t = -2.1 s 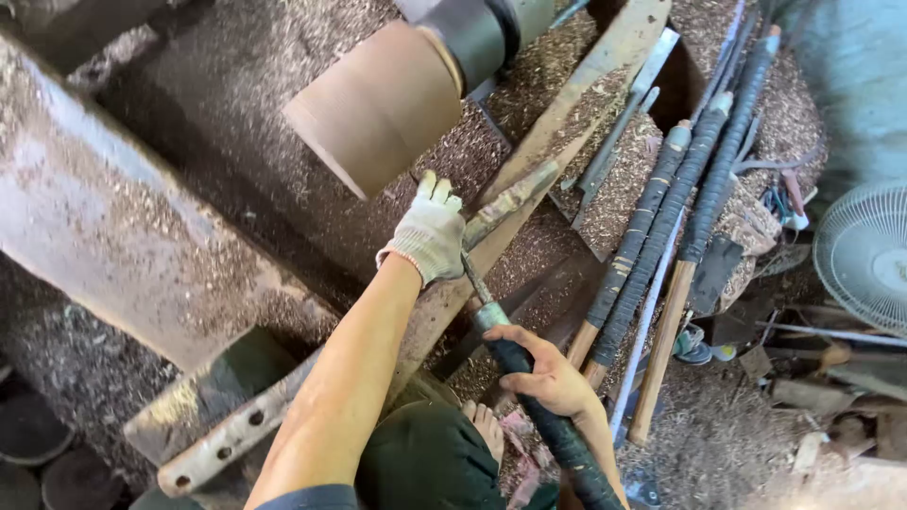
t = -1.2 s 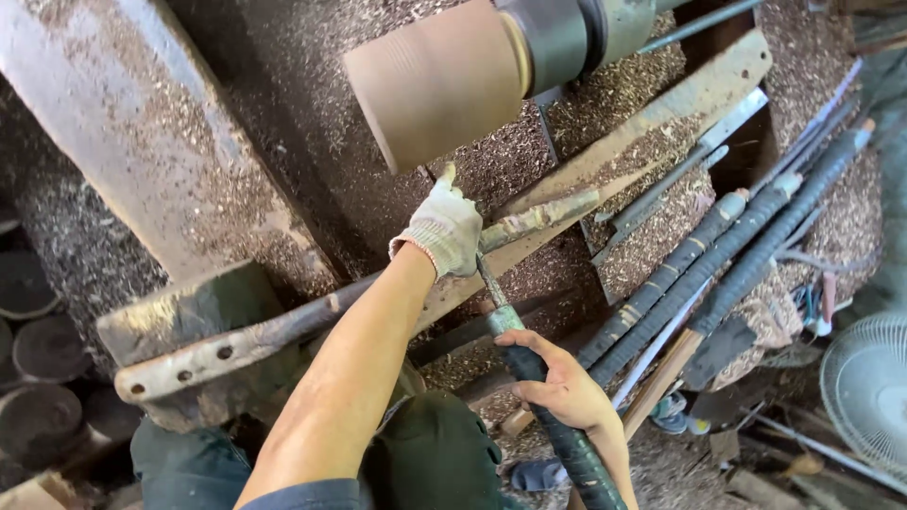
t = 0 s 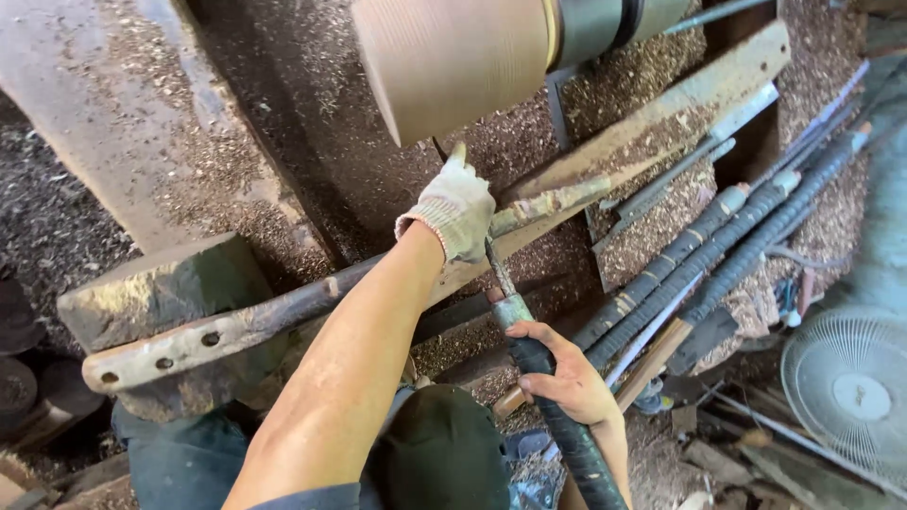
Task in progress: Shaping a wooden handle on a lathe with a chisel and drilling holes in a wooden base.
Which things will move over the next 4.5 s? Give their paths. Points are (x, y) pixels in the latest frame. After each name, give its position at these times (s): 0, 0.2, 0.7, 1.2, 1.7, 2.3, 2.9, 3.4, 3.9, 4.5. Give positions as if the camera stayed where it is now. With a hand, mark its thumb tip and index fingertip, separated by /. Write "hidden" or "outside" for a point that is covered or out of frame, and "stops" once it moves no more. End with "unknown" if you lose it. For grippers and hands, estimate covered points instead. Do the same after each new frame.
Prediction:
black-wrapped chisel with thin pointed blade: (536, 361) (525, 367) (498, 374) (537, 417) (541, 397) (552, 376) (564, 373) (578, 355) (583, 353) (551, 370)
left hand: (468, 248)/(462, 221) (469, 253)/(463, 218) (466, 254)/(464, 217) (414, 95)/outside (374, 124)/outside (482, 233)/(487, 218) (485, 239)/(481, 227) (484, 245)/(475, 232) (493, 249)/(478, 231) (488, 246)/(482, 229)
right hand: (519, 386)/(510, 335) (509, 391)/(502, 338) (482, 392)/(479, 337) (526, 446)/(545, 365) (539, 432)/(542, 345) (537, 410)/(537, 321) (550, 399)/(536, 326) (569, 388)/(546, 314) (576, 389)/(552, 316) (539, 400)/(530, 331)

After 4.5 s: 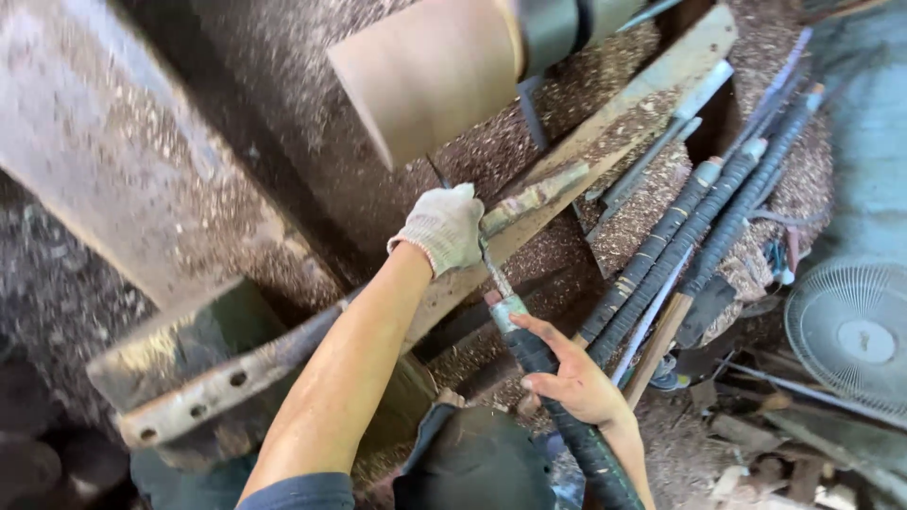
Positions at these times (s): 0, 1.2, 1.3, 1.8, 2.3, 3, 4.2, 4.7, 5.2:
black-wrapped chisel with thin pointed blade: (536, 357) (551, 340) (556, 334) (567, 328) (544, 344) (501, 351) (540, 194) stops
black-wrapped chisel with long hooked blade: (677, 252) (677, 252) (677, 252) (677, 252) (677, 252) (677, 252) (677, 252) (789, 319) hidden
metal tool rest bar on wooden block: (326, 323) (326, 261) (341, 266) (341, 266) (341, 266) (341, 266) (341, 266) (341, 266) (323, 206)
left hand: (471, 242)/(465, 228) (470, 216)/(482, 196) (466, 223)/(476, 196) (481, 219)/(474, 203) (481, 225)/(479, 201) (478, 216)/(486, 197) unknown
right hand: (524, 385)/(514, 321) (543, 365)/(524, 298) (552, 357)/(529, 291) (571, 354)/(544, 294) (538, 366)/(525, 308) (493, 374)/(497, 312) (632, 296)/(666, 291) (603, 313)/(647, 318) (779, 372)/(754, 356)

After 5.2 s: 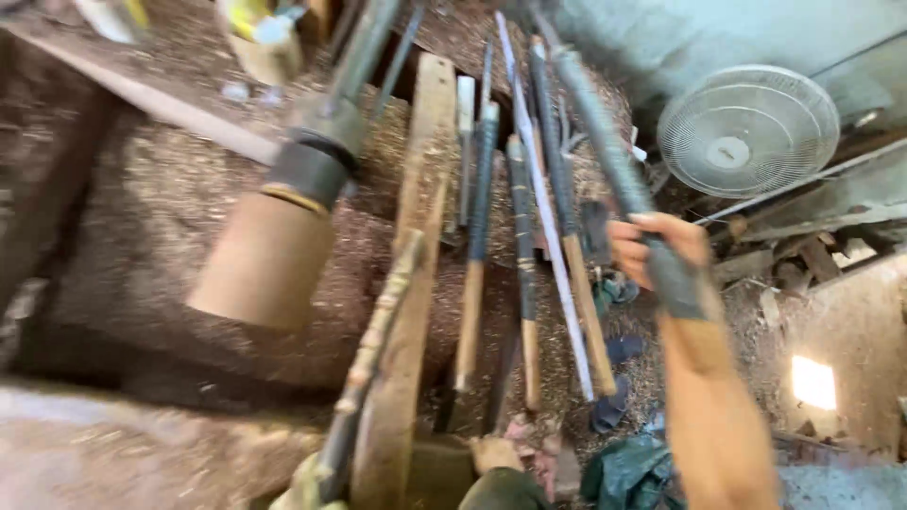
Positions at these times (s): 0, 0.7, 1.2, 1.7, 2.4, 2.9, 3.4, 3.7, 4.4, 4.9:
black-wrapped chisel with long hooked blade: (631, 191) (516, 471) (477, 454) (459, 413) (446, 414) (480, 439) (468, 424) (461, 427) (435, 417) (410, 406)
metal tool rest bar on wooden block: (354, 397) (293, 388) (304, 337) (237, 363) (294, 321) (309, 346) (317, 341) (317, 341) (261, 352) (220, 364)
left hand: outside/(348, 473) (248, 442)/(247, 420) (253, 384)/(255, 371) (323, 302)/(331, 282) (282, 344)/(283, 297) (277, 407)/(261, 377) (413, 436)/(393, 408) (367, 383)/(370, 373) (217, 382)/(233, 351) (322, 286)/(317, 291)
right hand: (640, 216)/(620, 222) outside/(518, 436) (493, 478)/(473, 434) (472, 425)/(451, 398) (457, 467)/(467, 403) (509, 499)/(505, 436) (487, 479)/(490, 418) (486, 478)/(481, 416) (452, 475)/(455, 406) (425, 461)/(427, 381)

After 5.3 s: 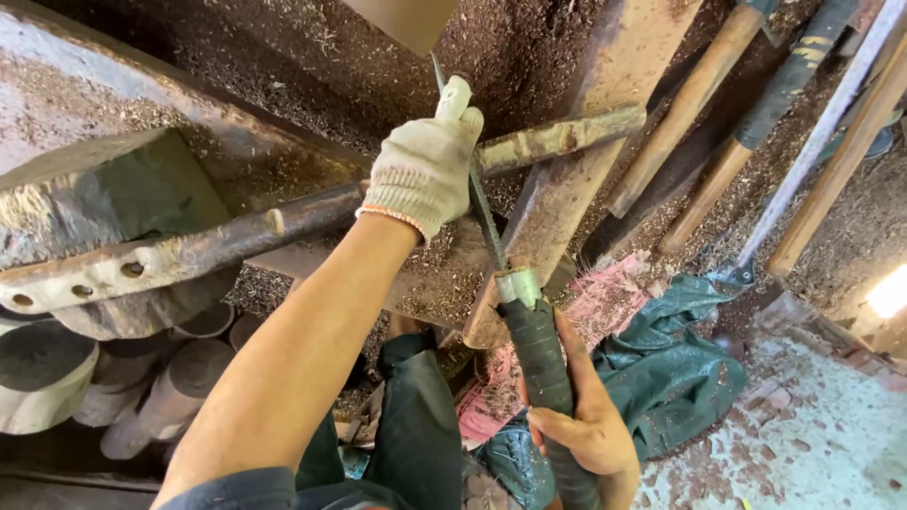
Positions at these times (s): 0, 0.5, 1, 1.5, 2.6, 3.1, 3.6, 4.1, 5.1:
black-wrapped chisel with long hooked blade: (539, 354) (544, 346) (540, 347) (541, 347) (527, 355) (512, 356) (517, 353) stops
left hand: (469, 136)/(464, 99) (457, 154)/(457, 95) (464, 135)/(453, 104) (459, 156)/(464, 102) (467, 123)/(449, 141) (454, 139)/(450, 129) (448, 155)/(462, 110) stops
right hand: (532, 420)/(557, 316) (545, 416)/(565, 311) (538, 415)/(558, 312) (538, 414)/(558, 311) (515, 434)/(544, 317) (498, 421)/(527, 314) (507, 420)/(532, 314) stops

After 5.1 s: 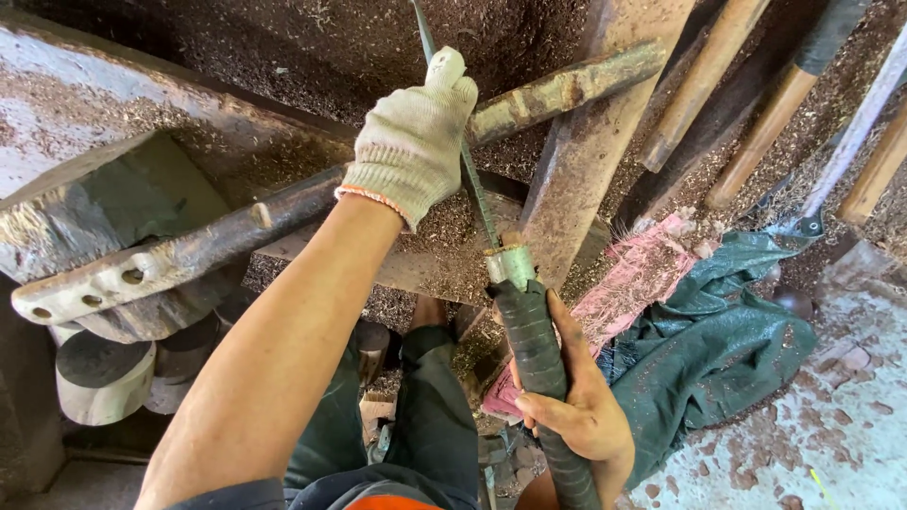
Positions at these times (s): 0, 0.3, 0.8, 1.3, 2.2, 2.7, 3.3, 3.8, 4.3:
black-wrapped chisel with long hooked blade: (533, 340) (530, 337) (533, 338) (543, 338) (532, 331) (533, 328) (536, 321) (535, 322) (551, 317)
left hand: (451, 129)/(455, 81) (446, 137)/(461, 97) (445, 115)/(446, 81) (436, 142)/(448, 102) (445, 146)/(453, 103) (461, 105)/(447, 82) (444, 145)/(447, 89) (449, 147)/(441, 97) (428, 148)/(434, 100)
right hand: (522, 405)/(550, 298) (521, 406)/(551, 299) (524, 404)/(550, 294) (536, 402)/(559, 294) (526, 395)/(548, 287) (529, 396)/(550, 289) (530, 389)/(549, 284) (533, 391)/(552, 285) (551, 382)/(562, 278)

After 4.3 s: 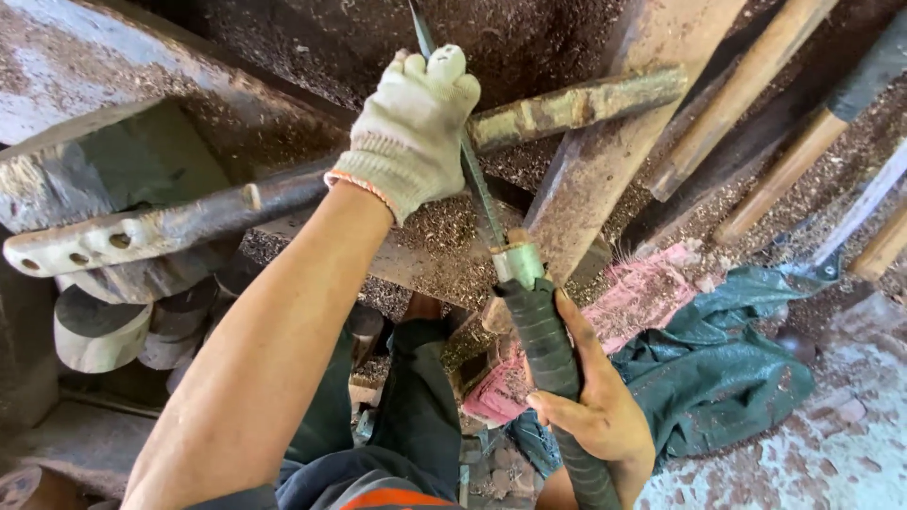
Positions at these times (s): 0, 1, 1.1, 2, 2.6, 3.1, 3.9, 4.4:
right hand: (536, 403)/(560, 297) (523, 396)/(549, 295) (525, 397)/(548, 298) (527, 396)/(548, 293) (535, 394)/(552, 299) (548, 389)/(553, 300) (528, 395)/(545, 300) (533, 394)/(548, 300)

